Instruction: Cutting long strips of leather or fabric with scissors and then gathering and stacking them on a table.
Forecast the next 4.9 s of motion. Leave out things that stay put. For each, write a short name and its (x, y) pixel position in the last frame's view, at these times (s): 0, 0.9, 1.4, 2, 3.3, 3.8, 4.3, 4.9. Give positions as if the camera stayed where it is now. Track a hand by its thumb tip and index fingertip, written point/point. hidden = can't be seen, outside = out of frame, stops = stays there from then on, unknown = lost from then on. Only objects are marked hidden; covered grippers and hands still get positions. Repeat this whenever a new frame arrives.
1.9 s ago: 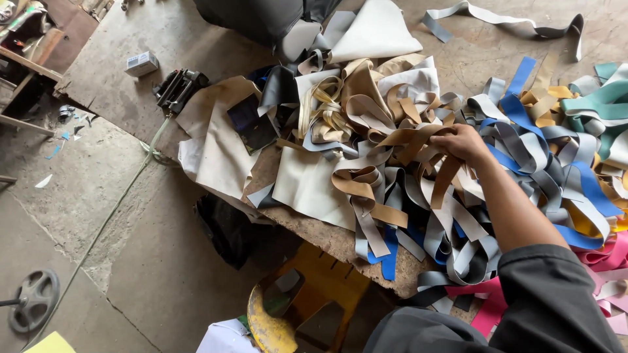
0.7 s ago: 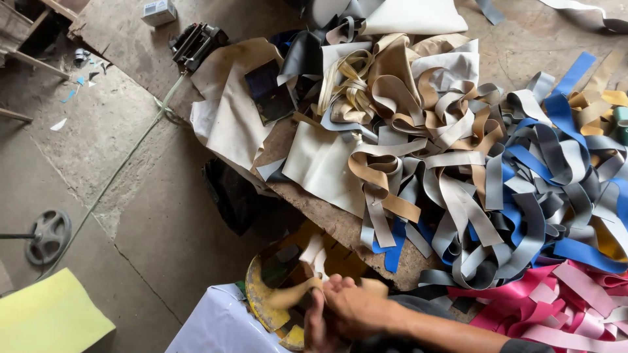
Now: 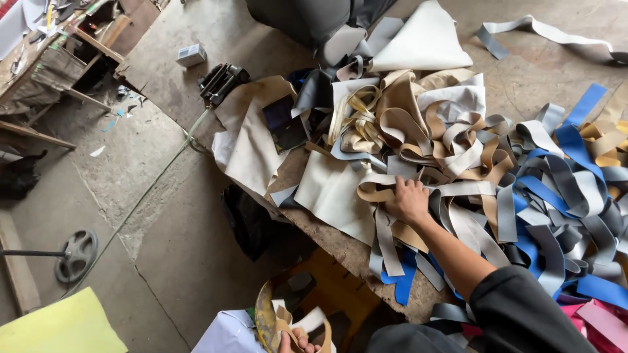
bundle of tan leather strips: (299, 329) (327, 291) (361, 267) (348, 283) (372, 283) (368, 279) (380, 271) (361, 288)
left hand: (282, 333)/(298, 329) (333, 287)/(343, 282) (355, 276)/(364, 267) (338, 278)/(342, 273) (369, 288)/(375, 280) (367, 289)/(371, 284) (386, 282)/(397, 278) (361, 296)/(361, 294)
right hand: (392, 200)/(397, 179) (377, 241)/(379, 220) (359, 304)/(356, 266) (439, 208)/(466, 198) (440, 203)/(446, 146) (479, 191)/(475, 172) (385, 312)/(382, 292) (437, 177)/(461, 145)

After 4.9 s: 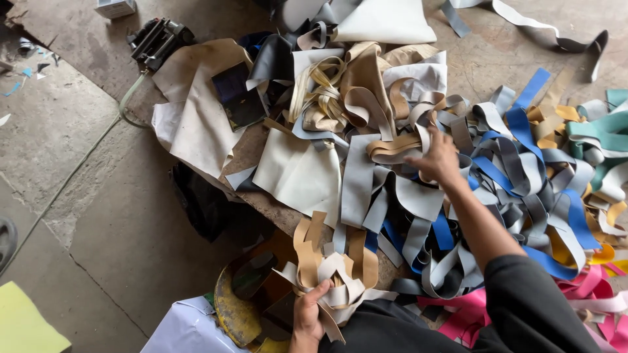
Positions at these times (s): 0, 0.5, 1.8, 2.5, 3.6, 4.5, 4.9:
bundle of tan leather strips: (329, 275) (326, 275) (323, 265) (323, 267) (322, 269) outside outside
left hand: (329, 283)/(329, 281) (329, 285)/(331, 286) (328, 274)/(325, 266) (325, 275)/(325, 270) (325, 277)/(310, 258) outside/(253, 348) outside
right hand: (404, 160)/(429, 127) (424, 139)/(419, 131) (363, 150)/(379, 120) (407, 115)/(421, 96) (347, 297)/(354, 259) (379, 246)/(384, 249) (381, 254)/(389, 251)

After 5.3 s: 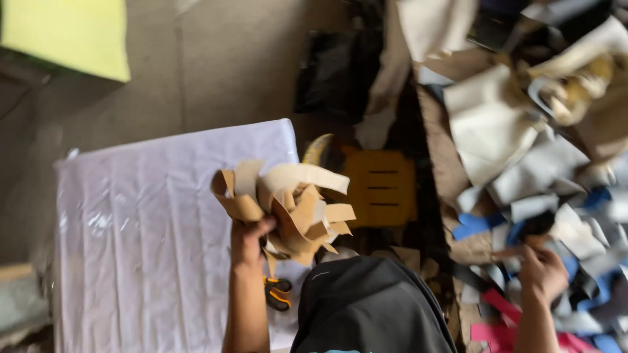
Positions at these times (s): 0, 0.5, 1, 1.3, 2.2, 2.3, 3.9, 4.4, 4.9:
bundle of tan leather strips: (285, 208) (189, 206) (213, 207) (207, 215) (219, 206) (220, 207) outside outside hidden
brown leather strip: (515, 253) (533, 237) (487, 206) (324, 222) (170, 241) (170, 241) hidden hidden hidden
orange and black scissors: (276, 286) (276, 286) (276, 286) (276, 286) (276, 286) (276, 286) (288, 309) (340, 268) (394, 227)
left hand: (272, 221)/(260, 194) (207, 199)/(201, 198) (199, 200)/(187, 207) (313, 235)/(319, 217) (252, 222)/(218, 218) (255, 228)/(233, 218) (295, 290)/(296, 301) unknown
right hand: (524, 245)/(530, 249) (570, 229)/(566, 235) (485, 207)/(498, 195) (333, 258)/(317, 249) (394, 278)/(392, 264) (396, 288)/(399, 275) outside outside (495, 352)/(500, 350)

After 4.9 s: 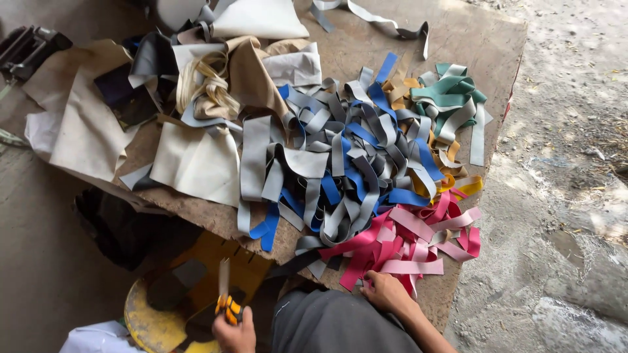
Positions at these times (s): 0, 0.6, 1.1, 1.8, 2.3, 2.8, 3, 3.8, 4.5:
orange and black scissors: (226, 299) (271, 211) stops
long ochre leather strip: (396, 82) (396, 82) (406, 87) (359, 217) (370, 222) (350, 247) (362, 232) (381, 234) (269, 208)
left hand: (246, 308)/(226, 313) (263, 237)/(250, 232) (247, 181)/(244, 177) (352, 236)/(346, 240) (340, 249)/(325, 260) (341, 253)/(351, 251) (345, 257)/(354, 246) (337, 264)/(321, 272) (236, 175)/(238, 188)
right hand: (361, 289)/(366, 279) (381, 123)/(394, 118) (397, 79)/(399, 77) (367, 202)/(357, 195) (422, 181)/(406, 181) (354, 229)/(331, 249) (380, 219)/(356, 217) (431, 197)/(426, 194) (295, 247)/(286, 258)

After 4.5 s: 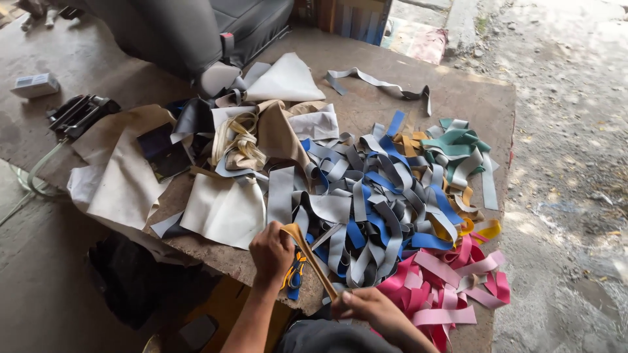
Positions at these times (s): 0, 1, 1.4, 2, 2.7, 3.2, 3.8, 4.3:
long ochre leather strip: (310, 257) (387, 259) (381, 263) (393, 262) (356, 288) (384, 280) (307, 328) outside
left hand: (284, 224)/(282, 236) (383, 277)/(372, 248) (384, 273)/(383, 279) (382, 281)/(361, 300) (340, 300)/(330, 309) (335, 284)/(334, 282) (281, 342)/(276, 320) outside
right hand: (343, 296)/(332, 307) (402, 248)/(384, 248) (389, 259)/(376, 250) (399, 260)/(394, 245) (371, 277)/(362, 271) (469, 285)/(458, 289) (348, 326)/(341, 314) (321, 333)/(310, 306)

